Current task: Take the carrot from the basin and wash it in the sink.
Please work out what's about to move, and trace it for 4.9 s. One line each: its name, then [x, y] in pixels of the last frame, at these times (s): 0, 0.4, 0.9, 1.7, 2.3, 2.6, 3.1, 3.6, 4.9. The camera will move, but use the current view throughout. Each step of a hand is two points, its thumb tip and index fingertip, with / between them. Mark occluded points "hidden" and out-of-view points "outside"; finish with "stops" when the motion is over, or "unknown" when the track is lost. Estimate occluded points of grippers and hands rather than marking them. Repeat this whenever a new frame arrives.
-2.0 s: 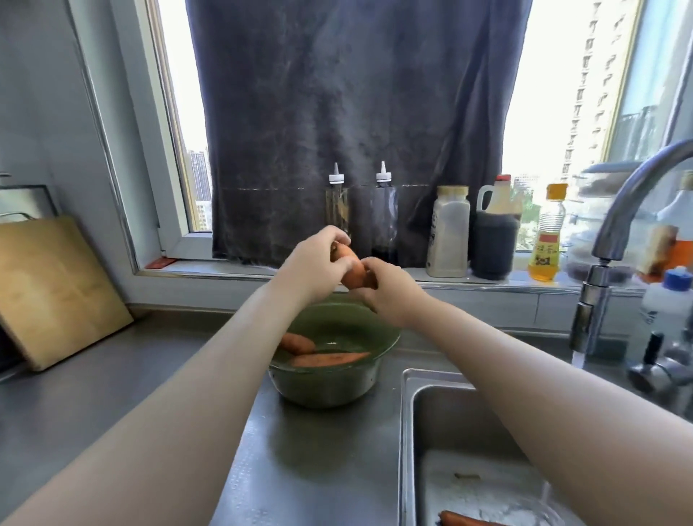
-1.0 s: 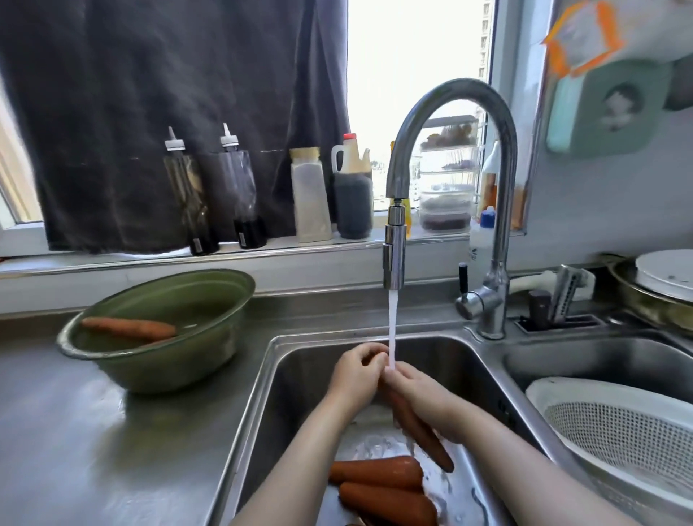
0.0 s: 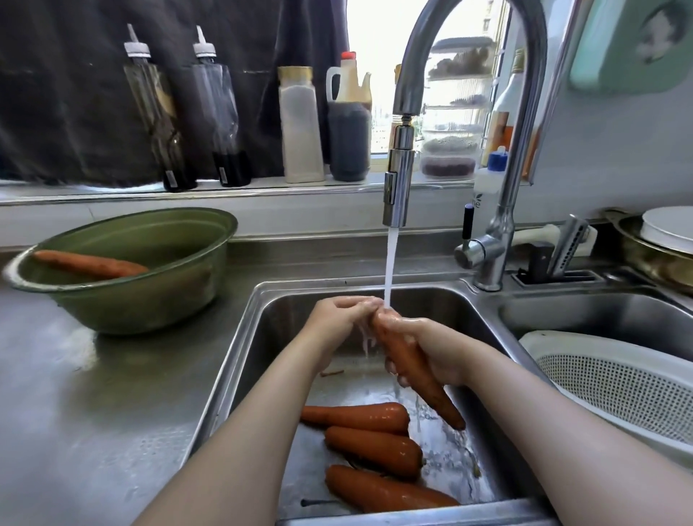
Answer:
large orange carrot: [414, 364] [412, 359] [405, 354] [382, 330] [367, 323] [394, 335] [375, 344] [370, 340] [356, 337]
left hand: [378, 300]/[383, 301] [384, 303]/[391, 299] [375, 301]/[378, 301] [356, 298]/[358, 298] [340, 295]/[336, 320] [385, 319]/[391, 348] [393, 317]/[396, 334] [378, 308]/[389, 326] [356, 311]/[359, 353]
right hand: [374, 313]/[365, 339] [390, 298]/[370, 331] [377, 324]/[364, 327] [387, 319]/[378, 339] [381, 317]/[375, 311] [407, 283]/[406, 294] [391, 282]/[390, 300] [391, 290]/[386, 297] [376, 291]/[366, 303]

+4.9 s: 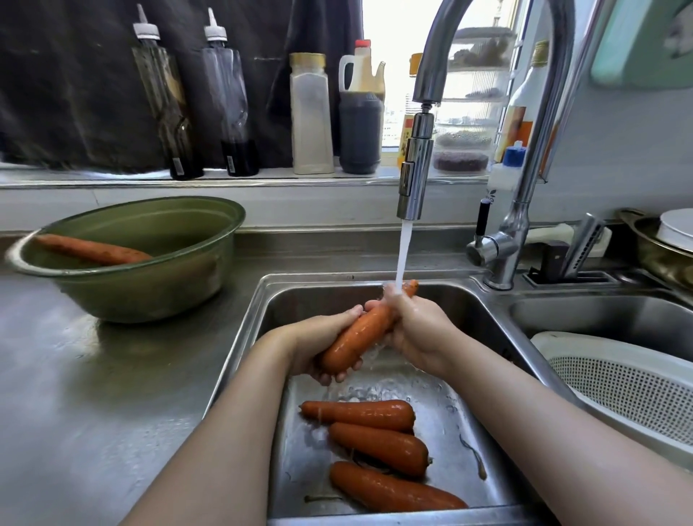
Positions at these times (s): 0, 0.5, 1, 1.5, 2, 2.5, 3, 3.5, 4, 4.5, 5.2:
large orange carrot: [364, 332] [345, 325] [344, 333] [367, 324] [381, 326] [376, 316] [374, 322] [378, 322] [381, 319] [393, 321] [384, 322]
left hand: [365, 305]/[367, 349] [338, 303]/[337, 328] [342, 302]/[343, 352] [366, 299]/[371, 340] [378, 316]/[381, 333] [372, 305]/[371, 310] [362, 288]/[355, 300] [357, 289]/[353, 276] [363, 279]/[349, 277] [368, 282]/[363, 279] [360, 276]/[357, 274]
right hand: [386, 285]/[374, 298] [379, 291]/[372, 298] [385, 284]/[374, 293] [373, 303]/[376, 297] [379, 297]/[384, 305] [376, 310]/[376, 309] [384, 323]/[380, 332] [391, 329]/[378, 337] [386, 320]/[376, 331] [396, 306]/[391, 338] [379, 317]/[377, 340]

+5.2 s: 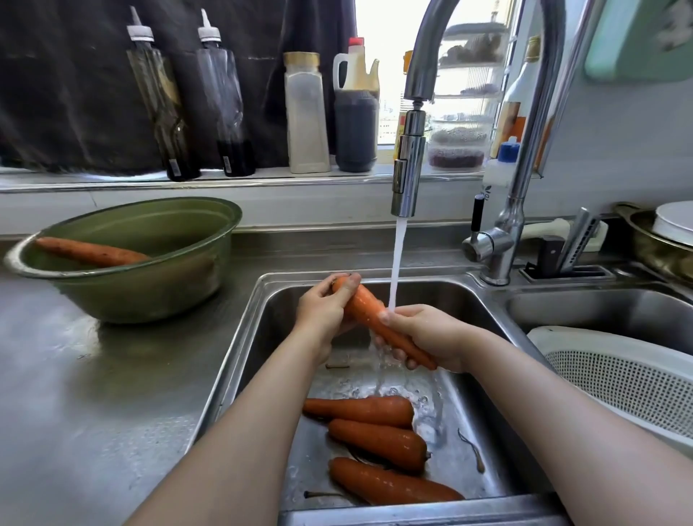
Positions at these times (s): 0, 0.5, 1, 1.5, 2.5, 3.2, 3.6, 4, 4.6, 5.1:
large orange carrot: [381, 319] [393, 326] [397, 333] [400, 333] [407, 335] [410, 325] [405, 335] [419, 337] [431, 337] [431, 329]
left hand: [357, 274]/[354, 271] [367, 281]/[362, 271] [367, 281]/[367, 274] [365, 279]/[373, 278] [373, 274]/[379, 278] [376, 276]/[378, 272] [399, 283]/[388, 268] [380, 285]/[394, 277] [387, 286]/[405, 280] [399, 281]/[408, 275]
right hand: [376, 314]/[374, 337] [377, 300]/[375, 330] [375, 315]/[367, 331] [384, 302]/[371, 325] [394, 291]/[377, 328] [392, 290]/[376, 319] [385, 343]/[378, 341] [401, 355]/[393, 344] [409, 304]/[400, 342] [413, 280]/[400, 330]

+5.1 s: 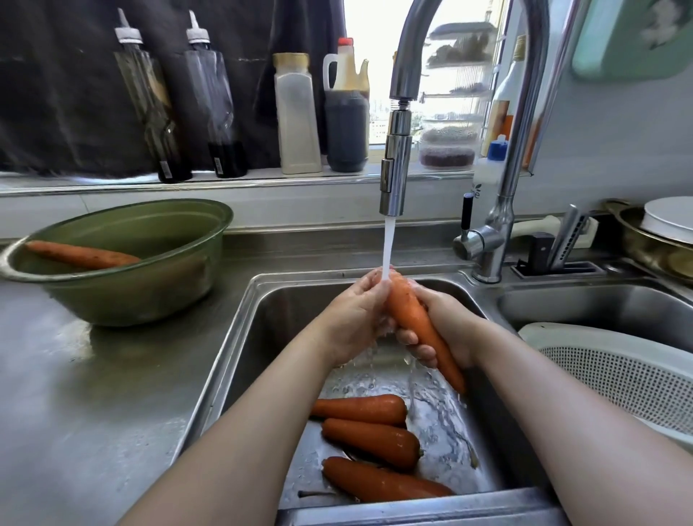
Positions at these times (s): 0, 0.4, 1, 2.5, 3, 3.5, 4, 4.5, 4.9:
large orange carrot: [421, 328] [411, 338] [409, 337] [405, 339] [408, 340] [404, 342] [403, 346] [421, 340] [421, 342]
left hand: [389, 280]/[399, 274] [394, 295]/[393, 286] [396, 297]/[389, 280] [368, 282]/[380, 288] [374, 282]/[380, 282] [390, 292]/[393, 276] [367, 276]/[382, 283] [379, 282]/[388, 289] [389, 278]/[392, 284]
right hand: [404, 278]/[391, 328] [390, 287]/[378, 340] [386, 288]/[378, 331] [386, 273]/[366, 320] [392, 274]/[369, 314] [387, 265]/[363, 306] [371, 309]/[365, 325] [397, 285]/[383, 329] [400, 281]/[384, 330]

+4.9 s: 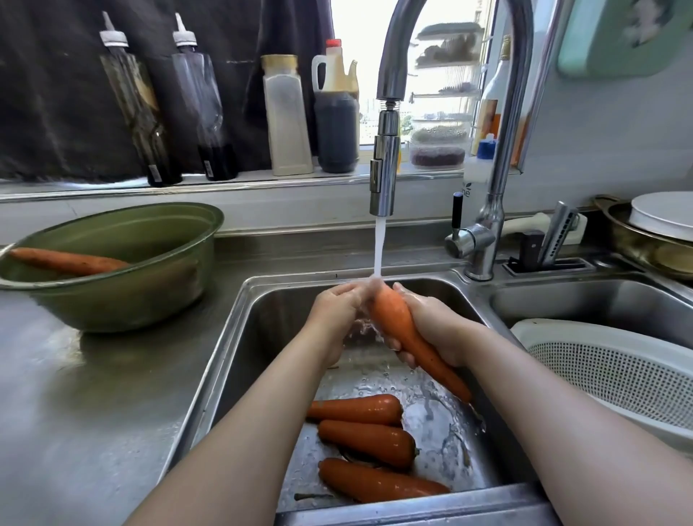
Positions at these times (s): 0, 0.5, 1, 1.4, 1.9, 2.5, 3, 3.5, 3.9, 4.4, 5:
large orange carrot: [415, 341] [409, 340] [400, 344] [371, 346] [357, 322] [343, 334] [339, 342] [343, 343] [357, 335] [372, 327] [372, 314]
left hand: [381, 278]/[385, 284] [384, 297]/[394, 280] [374, 289]/[383, 282] [389, 330]/[386, 315] [370, 342]/[358, 306] [359, 337]/[357, 318] [350, 311]/[364, 327] [360, 305]/[368, 344] [368, 301]/[381, 327] [375, 317]/[380, 342] [370, 302]/[381, 319]
right hand: [392, 281]/[378, 330] [391, 281]/[371, 334] [373, 280]/[360, 327] [379, 286]/[356, 295] [376, 291]/[357, 296] [362, 299]/[352, 292] [366, 296]/[351, 295] [368, 286]/[347, 295] [381, 290]/[371, 292] [420, 275]/[397, 287] [375, 275]/[379, 291]

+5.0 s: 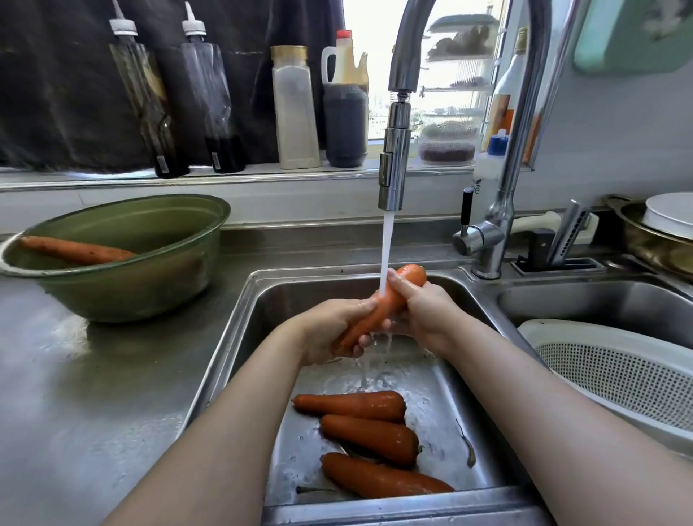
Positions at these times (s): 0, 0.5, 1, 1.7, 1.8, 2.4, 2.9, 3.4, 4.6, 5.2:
large orange carrot: [379, 310] [392, 312] [382, 316] [386, 311] [393, 306] [388, 316] [381, 330] [382, 325] [399, 345] [403, 338]
left hand: [377, 298]/[388, 316] [390, 318]/[395, 329] [374, 317]/[391, 310] [389, 316]/[398, 322] [395, 302]/[392, 326] [388, 308]/[390, 329] [368, 338]/[383, 325] [371, 305]/[367, 305] [378, 279]/[392, 286] [369, 262]/[388, 280]
right hand: [383, 271]/[386, 288] [389, 263]/[401, 284] [393, 275]/[390, 283] [399, 270]/[396, 275] [393, 272]/[396, 279] [394, 284]/[396, 293] [399, 306]/[404, 315] [381, 354]/[391, 339] [380, 356]/[371, 344] [373, 335]/[370, 343]

